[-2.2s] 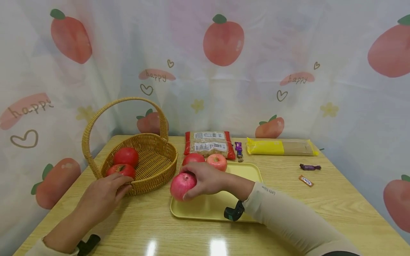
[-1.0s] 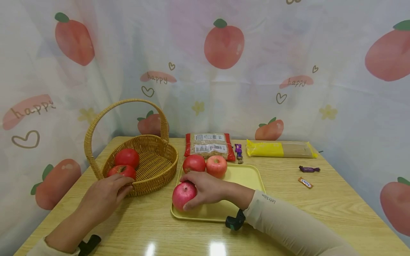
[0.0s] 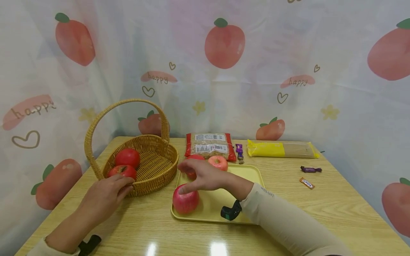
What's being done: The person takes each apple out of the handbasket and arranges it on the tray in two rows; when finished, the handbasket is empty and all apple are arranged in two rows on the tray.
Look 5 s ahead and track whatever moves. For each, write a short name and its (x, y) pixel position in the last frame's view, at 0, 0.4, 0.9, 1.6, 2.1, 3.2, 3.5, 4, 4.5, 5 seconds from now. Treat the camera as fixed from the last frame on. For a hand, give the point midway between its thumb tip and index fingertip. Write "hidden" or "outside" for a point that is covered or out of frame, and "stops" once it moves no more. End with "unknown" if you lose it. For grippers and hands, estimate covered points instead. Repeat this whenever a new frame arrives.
red apple with an upright stem: (127, 159) (127, 159) (127, 159) (127, 159) (127, 159) (127, 159) (127, 159) (128, 159) (130, 155) (131, 147)
right hand: (179, 180) (173, 170) (162, 162) (143, 155) (137, 150) (129, 155) (129, 159) (127, 162) (126, 157) (128, 148)

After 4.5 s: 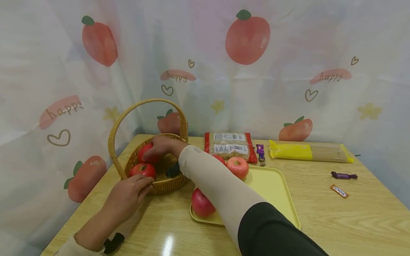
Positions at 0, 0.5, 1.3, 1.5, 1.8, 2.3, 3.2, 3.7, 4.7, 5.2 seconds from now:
red apple with an upright stem: (150, 154) (151, 147) (163, 143) (166, 142) (170, 142) (181, 143) (204, 153) (216, 161) (230, 184) (233, 194)
right hand: (146, 156) (147, 147) (160, 141) (163, 140) (167, 140) (178, 142) (201, 152) (213, 160) (228, 185) (232, 195)

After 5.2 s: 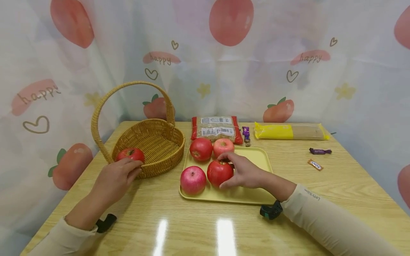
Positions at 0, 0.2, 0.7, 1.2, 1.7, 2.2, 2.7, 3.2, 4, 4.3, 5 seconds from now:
red apple with an upright stem: (220, 174) (220, 174) (217, 176) (213, 179) stops
right hand: (219, 175) (220, 176) (219, 175) (220, 173) (220, 164) (211, 158) (198, 151) (184, 143) (155, 144) (148, 142) (138, 144)

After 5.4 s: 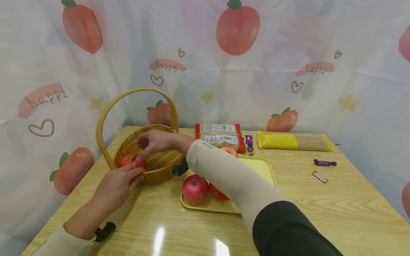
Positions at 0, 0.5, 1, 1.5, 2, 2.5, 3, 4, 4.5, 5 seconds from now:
red apple with a yellowish top: (133, 164) (133, 164) (133, 164) (132, 163) (132, 163) (132, 163) (135, 157) (153, 149) (163, 149) (175, 148)
right hand: (136, 153) (133, 157) (131, 163) (129, 162) (127, 164) (128, 165) (132, 158) (151, 147) (161, 147) (173, 147)

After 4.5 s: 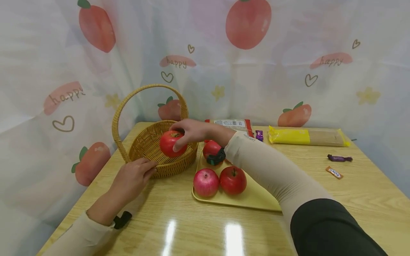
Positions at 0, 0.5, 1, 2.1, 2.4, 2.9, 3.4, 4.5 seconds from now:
red apple with a yellowish top: (173, 144) (184, 143) (194, 143) (226, 152) (234, 153) (249, 157) (257, 164) (262, 179)
right hand: (171, 142) (183, 142) (192, 143) (224, 151) (233, 153) (248, 157) (257, 163) (262, 179)

